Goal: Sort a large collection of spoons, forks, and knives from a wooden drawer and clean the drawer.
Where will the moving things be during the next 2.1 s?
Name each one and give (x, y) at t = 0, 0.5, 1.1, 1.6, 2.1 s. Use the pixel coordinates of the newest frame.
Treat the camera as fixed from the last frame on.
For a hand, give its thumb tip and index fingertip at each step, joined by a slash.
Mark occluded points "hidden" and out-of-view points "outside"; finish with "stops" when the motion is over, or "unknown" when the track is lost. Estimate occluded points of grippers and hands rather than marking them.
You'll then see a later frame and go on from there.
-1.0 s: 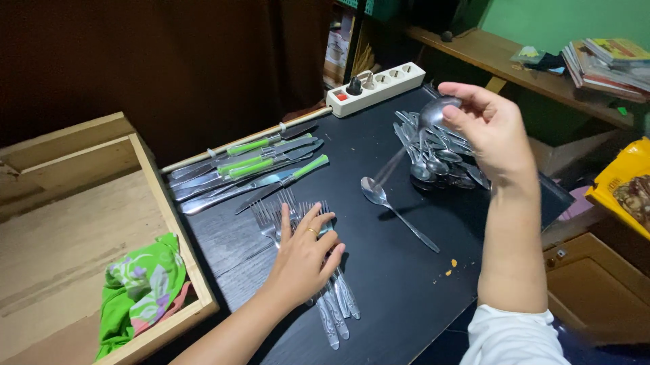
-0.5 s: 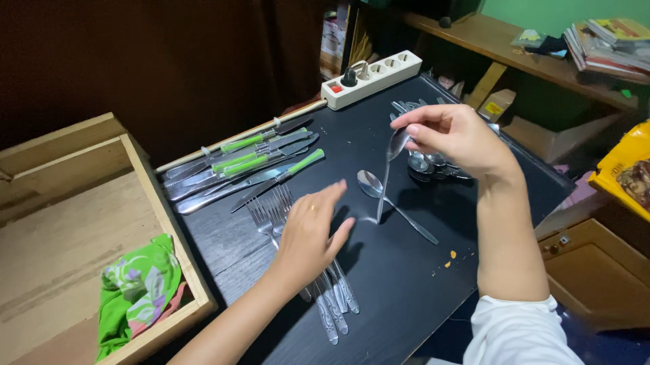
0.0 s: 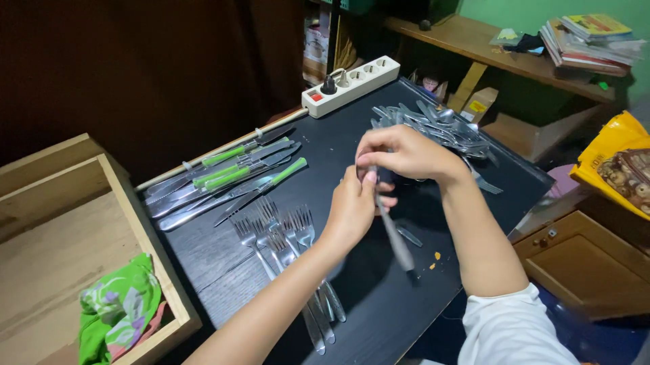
steel spoon: hidden hidden (440, 116) (446, 119) (456, 113)
left hand: (372, 173)/(369, 172) (375, 225)/(366, 191) stops
right hand: (363, 161)/(358, 159) (357, 163)/(356, 155) (445, 127)/(458, 121) (451, 133)/(456, 120) (463, 123)/(465, 110)

